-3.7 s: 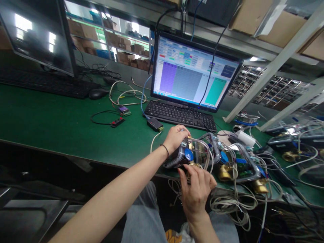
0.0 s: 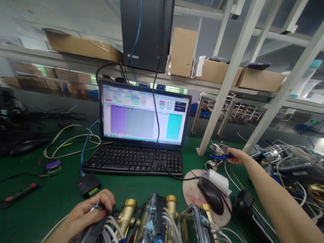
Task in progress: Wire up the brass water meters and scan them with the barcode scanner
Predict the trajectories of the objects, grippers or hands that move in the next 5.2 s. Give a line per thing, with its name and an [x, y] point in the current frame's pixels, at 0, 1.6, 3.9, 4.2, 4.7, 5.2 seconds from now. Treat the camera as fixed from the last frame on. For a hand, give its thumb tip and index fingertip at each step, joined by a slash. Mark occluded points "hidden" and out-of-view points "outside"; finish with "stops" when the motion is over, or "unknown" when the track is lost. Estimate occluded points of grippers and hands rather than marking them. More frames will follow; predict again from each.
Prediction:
brass water meter with blue cap: [109, 228] hidden outside stops
steel water meter with blue rim and white cable: [218, 155] outside outside stops

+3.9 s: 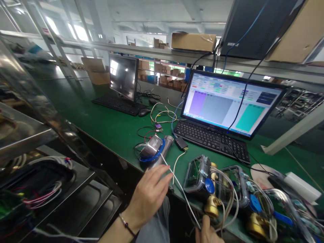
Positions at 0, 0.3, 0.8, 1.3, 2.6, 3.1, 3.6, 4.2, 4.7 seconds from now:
small black wire connector: [171, 190] [171, 190] [171, 190] [171, 190] [176, 181] [176, 178] stops
left hand: [164, 182]/[173, 176] [192, 234]/[198, 228] [184, 232]/[181, 233] [155, 226]/[162, 223] [174, 181]/[175, 175] [173, 178]/[175, 170] [175, 181]/[175, 174] stops

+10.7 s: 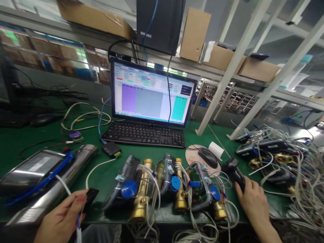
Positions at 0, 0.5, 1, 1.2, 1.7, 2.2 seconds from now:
black barcode scanner: [234, 173] [200, 162] [126, 139] [77, 156] [70, 155] [71, 155]

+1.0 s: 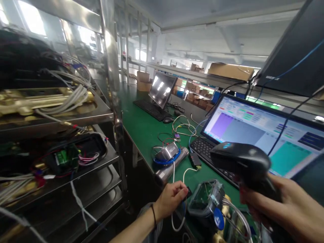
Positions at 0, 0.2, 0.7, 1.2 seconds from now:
black barcode scanner: [247, 170] [207, 160] [202, 156] [201, 156]
right hand: [241, 194]/[243, 198] [206, 179]/[207, 179] [204, 174]/[202, 170] [202, 171]/[201, 170]

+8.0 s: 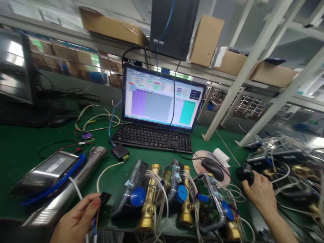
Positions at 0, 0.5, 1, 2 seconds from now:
black barcode scanner: [247, 174] [210, 157] [131, 122] [89, 157]

